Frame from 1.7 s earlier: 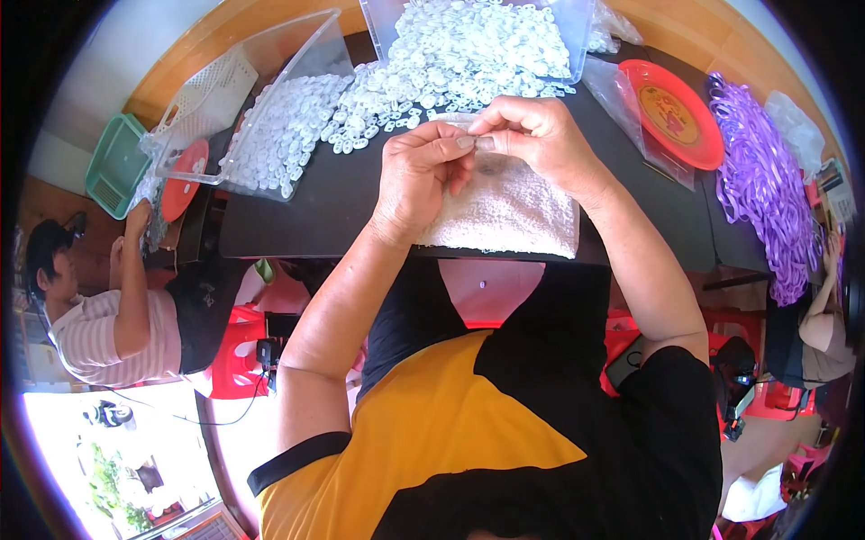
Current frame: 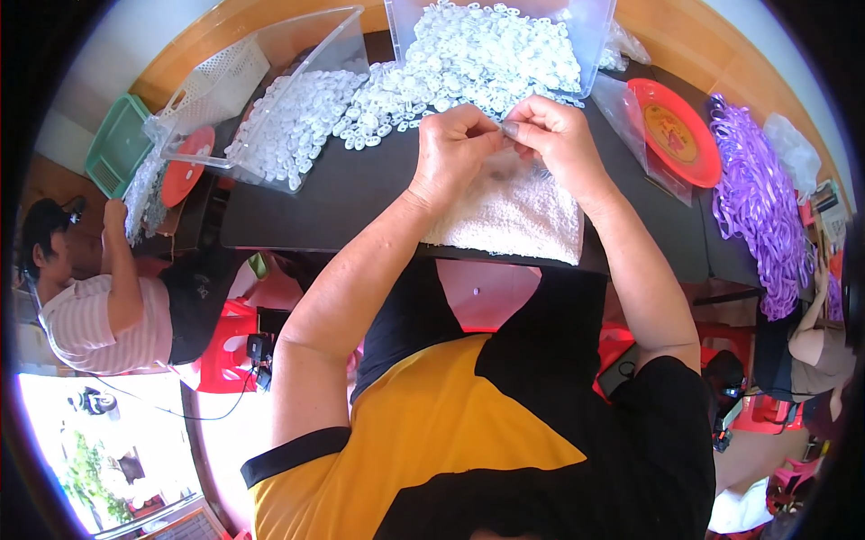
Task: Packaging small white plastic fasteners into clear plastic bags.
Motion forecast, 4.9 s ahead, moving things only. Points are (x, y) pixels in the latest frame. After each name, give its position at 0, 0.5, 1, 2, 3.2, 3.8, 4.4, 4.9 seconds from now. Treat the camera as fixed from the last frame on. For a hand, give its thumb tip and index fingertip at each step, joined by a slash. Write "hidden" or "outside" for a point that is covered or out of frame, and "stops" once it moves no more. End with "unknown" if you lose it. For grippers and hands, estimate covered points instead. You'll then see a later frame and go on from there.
left hand: (504, 141)/(495, 137) (512, 132)/(509, 133) (505, 128)/(503, 128) (506, 160)/(500, 149) (503, 130)/(500, 127) (498, 118)/(497, 124) (501, 123)/(500, 126) (499, 130)/(498, 131)
right hand: (512, 130)/(511, 131) (524, 121)/(518, 121) (524, 118)/(517, 119) (537, 106)/(532, 105) (513, 119)/(515, 118) (523, 113)/(521, 111) (518, 120)/(516, 120) (514, 130)/(512, 126)

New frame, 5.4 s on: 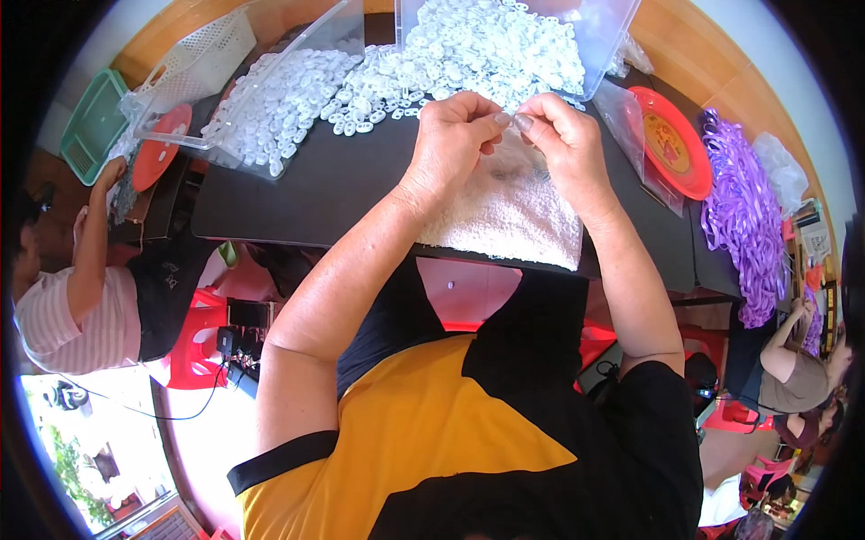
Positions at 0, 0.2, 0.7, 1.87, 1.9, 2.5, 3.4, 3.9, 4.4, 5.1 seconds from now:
left hand: (507, 119)/(504, 123) (505, 121)/(503, 126) (494, 112)/(492, 116) (490, 109)/(488, 113) (487, 108)/(485, 113) (494, 115)/(492, 117) (497, 116)/(494, 119) (496, 112)/(494, 115) stops
right hand: (524, 122)/(524, 117) (521, 126)/(523, 122) (549, 109)/(546, 101) (633, 508)/(603, 510) (595, 487)/(567, 484) (541, 125)/(541, 122) (542, 121)/(540, 114) (514, 138)/(516, 138) (521, 105)/(517, 114) (519, 105)/(515, 111)

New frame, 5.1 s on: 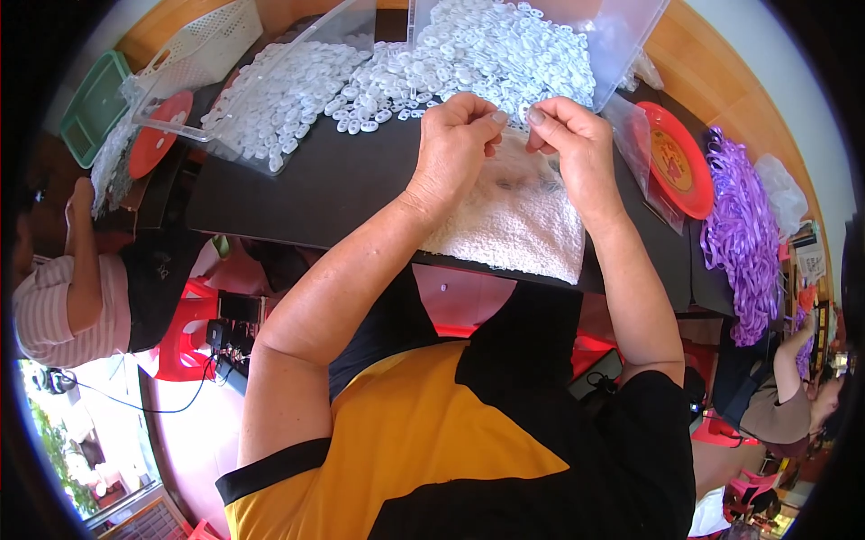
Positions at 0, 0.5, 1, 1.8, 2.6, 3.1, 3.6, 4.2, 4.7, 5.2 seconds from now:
small white plastic fastener: (524, 113) (517, 121) (516, 122) (522, 122) (521, 118) (582, 133) (596, 163) (595, 161) (595, 145) (543, 151)
right hand: (531, 115)/(526, 120) (524, 118)/(519, 123) (522, 116)/(518, 126) (528, 111)/(523, 126) (533, 110)/(529, 124) (583, 130)/(590, 137) (603, 164)/(608, 167) (603, 166)/(607, 167) (597, 146)/(605, 163) (552, 142)/(560, 166)

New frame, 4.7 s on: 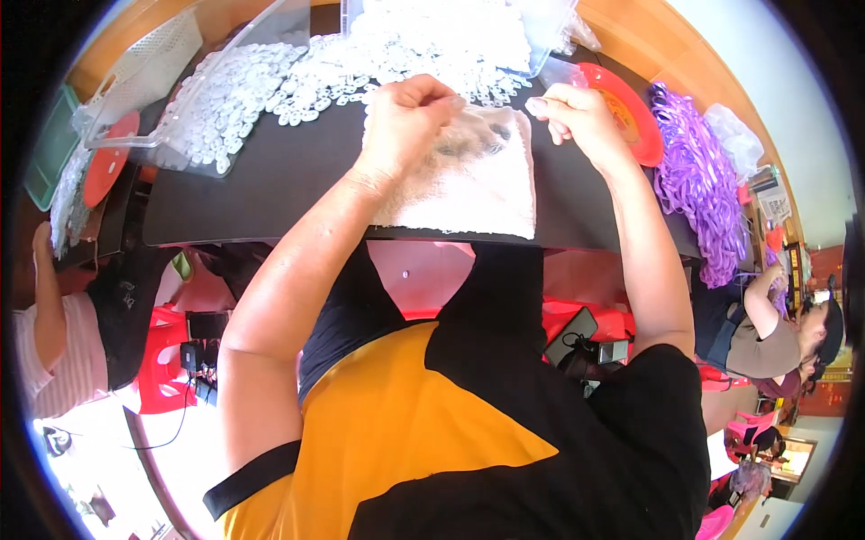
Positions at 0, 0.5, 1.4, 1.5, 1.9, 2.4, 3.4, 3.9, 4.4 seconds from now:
small white plastic fastener: (532, 105) (479, 115) (459, 106) (453, 102) (463, 112) (463, 118) hidden hidden hidden
left hand: (455, 104)/(455, 107) (471, 133)/(470, 113) (463, 117)/(456, 104) (458, 111)/(451, 98) (467, 117)/(453, 99) (448, 132)/(442, 120) (154, 24)/(145, 13) (423, 156)/(421, 145) (410, 129)/(406, 126)
right hand: (535, 105)/(545, 121) (487, 105)/(498, 127) (467, 97)/(466, 115) (471, 95)/(467, 113) (480, 92)/(475, 106) (488, 97)/(483, 106) (487, 87)/(487, 96) (485, 95)/(489, 105) (480, 108)/(483, 115)

